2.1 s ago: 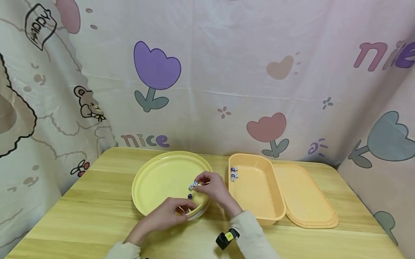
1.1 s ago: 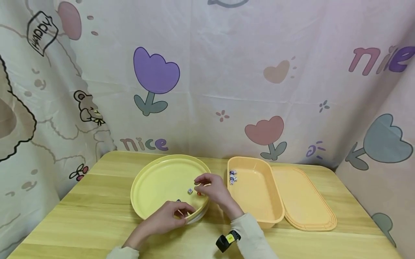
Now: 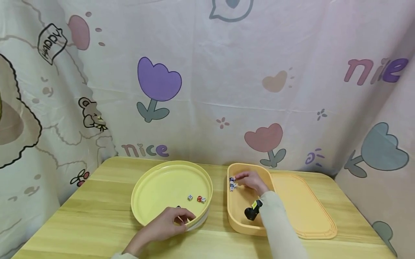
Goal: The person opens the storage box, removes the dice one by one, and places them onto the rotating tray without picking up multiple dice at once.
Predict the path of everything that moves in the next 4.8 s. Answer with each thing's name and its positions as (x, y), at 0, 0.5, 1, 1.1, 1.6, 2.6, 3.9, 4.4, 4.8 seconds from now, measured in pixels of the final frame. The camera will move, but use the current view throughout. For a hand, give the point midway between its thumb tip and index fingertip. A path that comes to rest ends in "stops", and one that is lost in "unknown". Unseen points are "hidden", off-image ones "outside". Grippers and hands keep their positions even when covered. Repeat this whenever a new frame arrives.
white die: (235, 186) (235, 186) (236, 183) (237, 183) (239, 172) (231, 176) (210, 189) (198, 201) (198, 201)
right hand: (233, 183) (232, 188) (232, 187) (232, 186) (234, 176) (224, 180) (201, 194) stops

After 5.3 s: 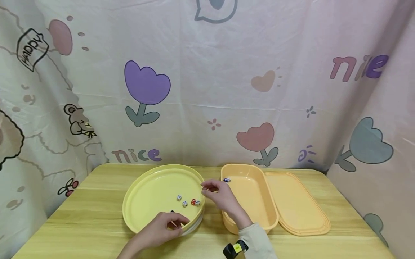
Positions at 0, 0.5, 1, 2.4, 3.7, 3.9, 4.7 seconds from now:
white die: (226, 190) (226, 190) (226, 190) (226, 190) (228, 187) (227, 187) (229, 167)
right hand: (198, 191) (206, 179) (220, 174) (224, 194) (225, 192) (224, 191) (224, 170)

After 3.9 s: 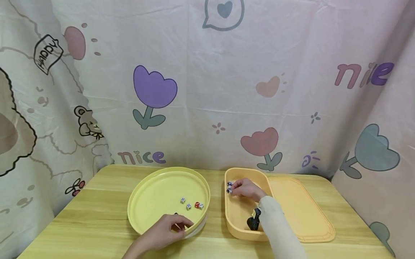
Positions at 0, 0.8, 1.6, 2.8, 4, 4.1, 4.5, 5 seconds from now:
white die: (231, 190) (233, 170) (229, 185) (193, 208) hidden hidden hidden hidden
right hand: (227, 195) (228, 173) (225, 189) (188, 212) (188, 209) (188, 209) (196, 194) (222, 177)

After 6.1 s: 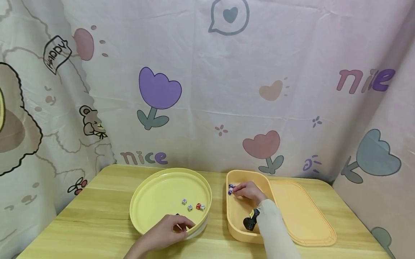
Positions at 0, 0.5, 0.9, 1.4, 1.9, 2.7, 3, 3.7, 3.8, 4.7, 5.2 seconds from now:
dark blue die: (230, 193) (230, 193) (230, 194) (230, 192) (230, 189) (231, 181) (224, 183) (203, 200) (201, 201) (196, 219) (196, 219)
right hand: (230, 196) (227, 196) (226, 199) (227, 197) (227, 194) (227, 185) (220, 187) (197, 204) stops

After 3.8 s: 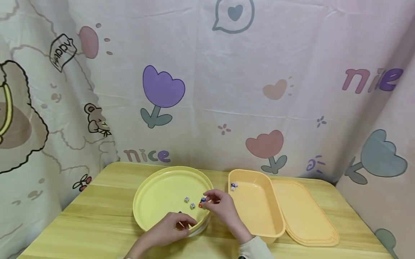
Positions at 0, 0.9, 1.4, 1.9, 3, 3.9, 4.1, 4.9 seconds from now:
dark blue die: (203, 199) (198, 217) stops
right hand: (198, 203) (194, 205) (196, 202) (203, 192) (235, 179) (233, 189) stops

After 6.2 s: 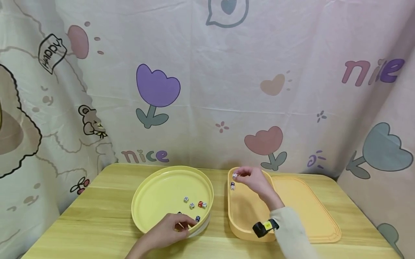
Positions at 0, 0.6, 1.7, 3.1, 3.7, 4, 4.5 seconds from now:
white die: (235, 176) (219, 188) (198, 202) (197, 210) stops
right hand: (230, 179) (214, 192) (193, 206) (195, 198) (222, 162) (227, 168) (231, 183)

